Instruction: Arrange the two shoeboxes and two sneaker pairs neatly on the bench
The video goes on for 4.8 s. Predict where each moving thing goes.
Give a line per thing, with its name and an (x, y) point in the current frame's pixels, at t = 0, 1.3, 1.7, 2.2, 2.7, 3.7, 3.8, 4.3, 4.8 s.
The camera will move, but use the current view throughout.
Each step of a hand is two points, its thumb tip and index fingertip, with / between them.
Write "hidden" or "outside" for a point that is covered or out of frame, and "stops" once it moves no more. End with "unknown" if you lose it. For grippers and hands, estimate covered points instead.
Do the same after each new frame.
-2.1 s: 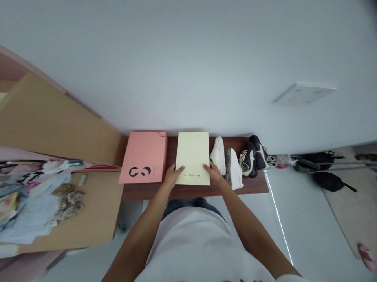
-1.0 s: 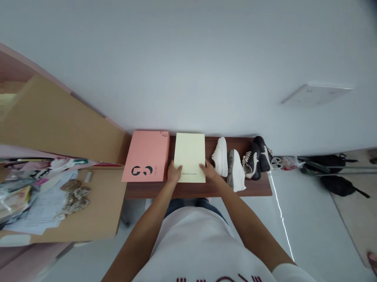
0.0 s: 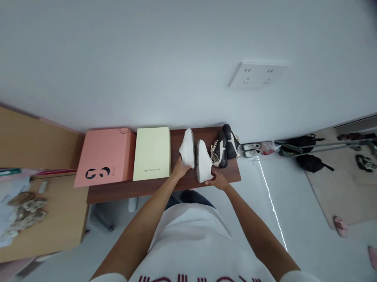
black sneaker with white stripe: (220, 150) (220, 150) (220, 150) (220, 150) (220, 150) (219, 148) (218, 147) (215, 144) (216, 141)
left hand: (190, 168)/(182, 158) (188, 165)/(189, 162) (186, 163)/(189, 160) (187, 161)/(188, 159) (192, 158)/(190, 155) (221, 167)/(218, 166) (222, 166)/(219, 165) (220, 160)/(220, 159) (220, 156)/(221, 157)

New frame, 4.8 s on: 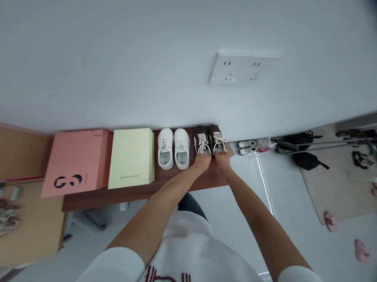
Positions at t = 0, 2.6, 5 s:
pink shoebox: (77, 161) (64, 171) (78, 162)
left hand: (207, 160)/(208, 160) (49, 210)/(59, 187) (103, 185)/(93, 173)
right hand: (216, 158)/(215, 157) (60, 187)/(106, 163) (155, 169)/(159, 164)

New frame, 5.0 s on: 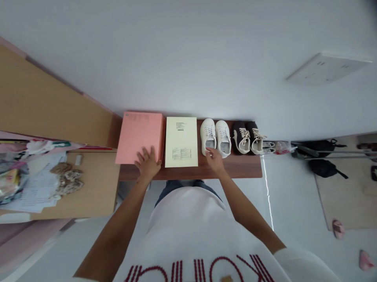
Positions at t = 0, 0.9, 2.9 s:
left hand: (159, 160)/(151, 149) (216, 148)/(212, 146) (212, 163)/(213, 162)
right hand: (207, 152)/(206, 149) (233, 153)/(228, 150) (232, 161)/(233, 155)

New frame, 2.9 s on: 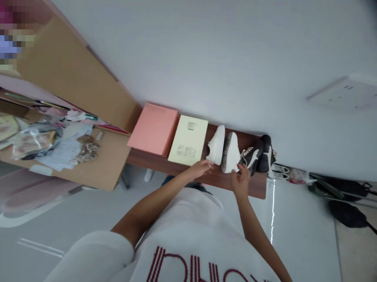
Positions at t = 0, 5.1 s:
pink shoebox: (154, 129) (145, 129)
left hand: (212, 167)/(214, 167) (129, 136)/(133, 133)
right hand: (233, 171)/(236, 165) (156, 139)/(163, 135)

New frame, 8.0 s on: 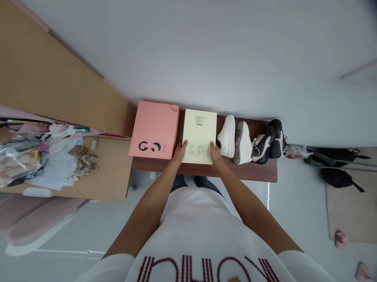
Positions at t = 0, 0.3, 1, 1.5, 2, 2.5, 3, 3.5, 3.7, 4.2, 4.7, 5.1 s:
cream shoebox: (199, 136) (202, 136) (201, 138) (201, 139) (203, 141) (209, 142) (203, 138) (200, 136) (200, 135) stops

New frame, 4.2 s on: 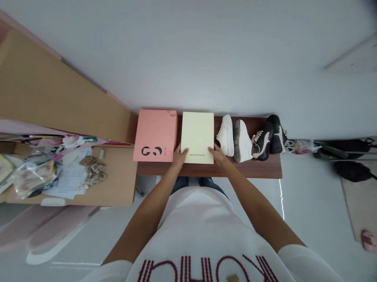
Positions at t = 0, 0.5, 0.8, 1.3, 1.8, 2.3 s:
left hand: (189, 149)/(184, 143) (203, 148)/(196, 135) (225, 154)/(220, 140) (231, 157)/(223, 148) (231, 154)/(227, 146) (232, 155)/(233, 152)
right hand: (207, 146)/(207, 143) (223, 146)/(222, 142) (251, 147)/(246, 145) (242, 161)/(246, 151) (242, 159)/(245, 156) (241, 157)/(240, 154)

